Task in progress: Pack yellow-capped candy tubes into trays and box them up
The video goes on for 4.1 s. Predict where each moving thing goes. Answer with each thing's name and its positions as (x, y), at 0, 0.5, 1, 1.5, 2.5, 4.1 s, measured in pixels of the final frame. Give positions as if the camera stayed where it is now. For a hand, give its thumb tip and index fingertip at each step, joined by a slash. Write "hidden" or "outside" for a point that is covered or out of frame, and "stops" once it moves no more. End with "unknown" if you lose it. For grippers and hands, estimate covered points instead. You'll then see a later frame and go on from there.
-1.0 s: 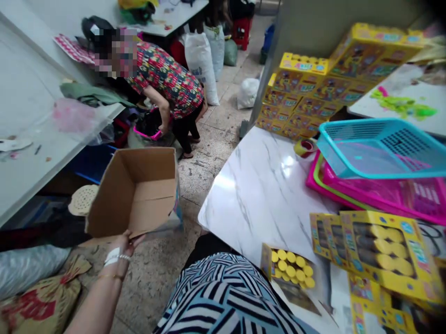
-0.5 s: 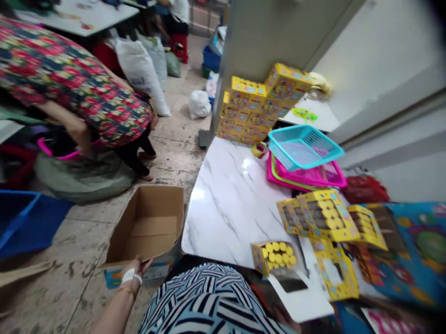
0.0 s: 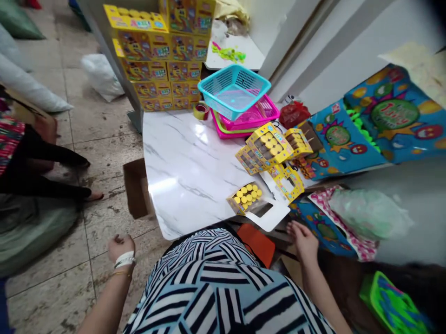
left hand: (129, 225)/(122, 225) (235, 201)/(232, 194) (239, 203)/(236, 196) (239, 203)/(237, 196) (239, 203)/(236, 195) (252, 204)/(244, 182)
right hand: (292, 220)/(288, 220) (245, 203)/(248, 203) (241, 206)/(245, 203) (240, 205)/(242, 202) (239, 203)/(241, 201) (262, 187)/(258, 188)

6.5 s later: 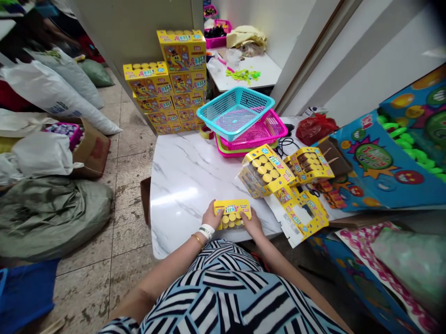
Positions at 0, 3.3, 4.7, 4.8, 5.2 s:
yellow candy tube box: (232, 213) (259, 173) (199, 203) (199, 202) (190, 201)
left hand: (222, 209)/(218, 203) (239, 172)/(238, 170) (211, 207)/(189, 195) (218, 208)/(193, 195) (202, 203)/(187, 191)
right hand: (241, 211)/(245, 206) (294, 196)/(281, 193) (292, 154)/(293, 152) (284, 151)/(286, 149) (270, 158)/(272, 154)

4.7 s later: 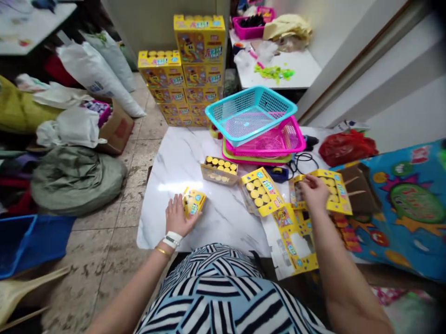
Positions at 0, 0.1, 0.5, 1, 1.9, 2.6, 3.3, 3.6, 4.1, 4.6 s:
yellow candy tube box: (190, 204) (190, 203) (182, 200) (179, 194) (178, 199) stops
blue tape dispenser: (278, 173) (278, 173) (274, 175) (298, 219) (206, 227) (217, 230) (222, 229) stops
left hand: (198, 212)/(180, 195) (206, 215)/(184, 195) (192, 205)/(179, 190) (187, 207)/(183, 193) (194, 228)/(199, 217) (209, 228)/(209, 222) (210, 231)/(205, 233) (206, 232)/(205, 231) (206, 227)/(205, 227) (208, 234)/(209, 232)
right hand: (303, 176)/(305, 173) (296, 170)/(298, 167) (278, 173)/(282, 169) (296, 224)/(310, 227) (213, 241)/(215, 226) (225, 238)/(219, 224) (234, 236)/(226, 223) (234, 236)/(226, 223) (233, 241)/(225, 220) (229, 240)/(225, 219)

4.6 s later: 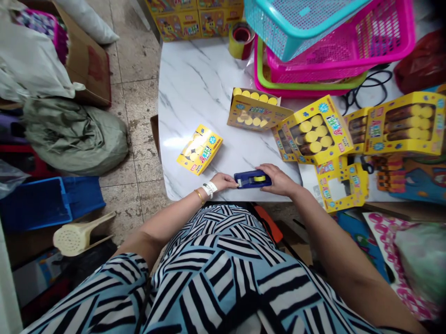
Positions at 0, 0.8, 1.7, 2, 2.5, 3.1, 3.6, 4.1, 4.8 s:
strip of clear tape: hidden (234, 183) (226, 182) (222, 173) (212, 180) (208, 172) (208, 159) stops
left hand: (238, 184)/(237, 183) (236, 183)/(236, 180) (228, 188)/(228, 184) (212, 187)/(213, 182) (210, 187)/(210, 178) (204, 174)/(207, 175) (207, 157)/(205, 160) (210, 155)/(206, 158) (205, 152)/(196, 145)
right hand: (261, 189)/(256, 169) (254, 181)/(256, 170) (223, 184)/(227, 186) (221, 176)/(223, 174) (213, 181)/(215, 185) (210, 174)/(212, 177) (213, 158)/(212, 161) (216, 156)/(212, 155) (211, 157)/(211, 157)

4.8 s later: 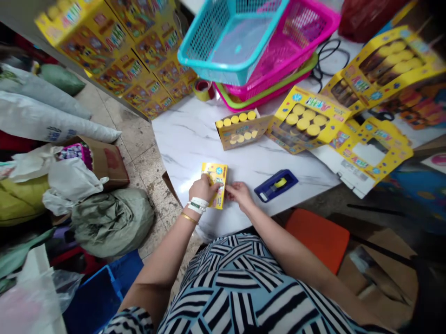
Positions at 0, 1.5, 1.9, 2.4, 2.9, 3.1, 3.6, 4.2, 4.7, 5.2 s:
yellow candy tube box: (213, 185) (180, 146) stops
yellow candy tube box: (309, 119) (309, 119) (297, 116) (236, 201) (218, 197) (218, 193) (218, 200) stops
right hand: (225, 185)/(224, 185) (281, 156)/(289, 127) (297, 130)/(318, 85) (245, 214)/(241, 176) (223, 217)/(231, 188) (245, 212)/(238, 193) (288, 187)/(283, 165) (287, 189)/(277, 174) stops

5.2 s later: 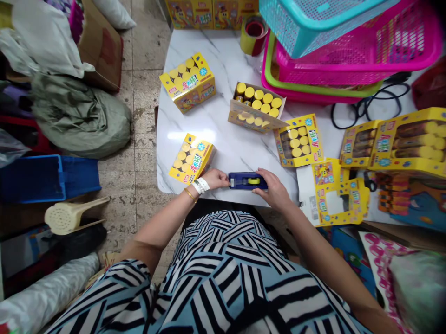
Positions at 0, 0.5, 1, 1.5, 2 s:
strip of clear tape: hidden (229, 181) (217, 197) (187, 195) (185, 190)
left hand: (232, 178)/(230, 175) (230, 181)/(229, 178) (217, 200)/(216, 204) (184, 201)/(185, 200) (180, 195)/(180, 195)
right hand: (254, 189)/(255, 171) (253, 189)/(254, 172) (245, 191)/(253, 174) (184, 197)/(186, 194) (185, 192)/(187, 196)

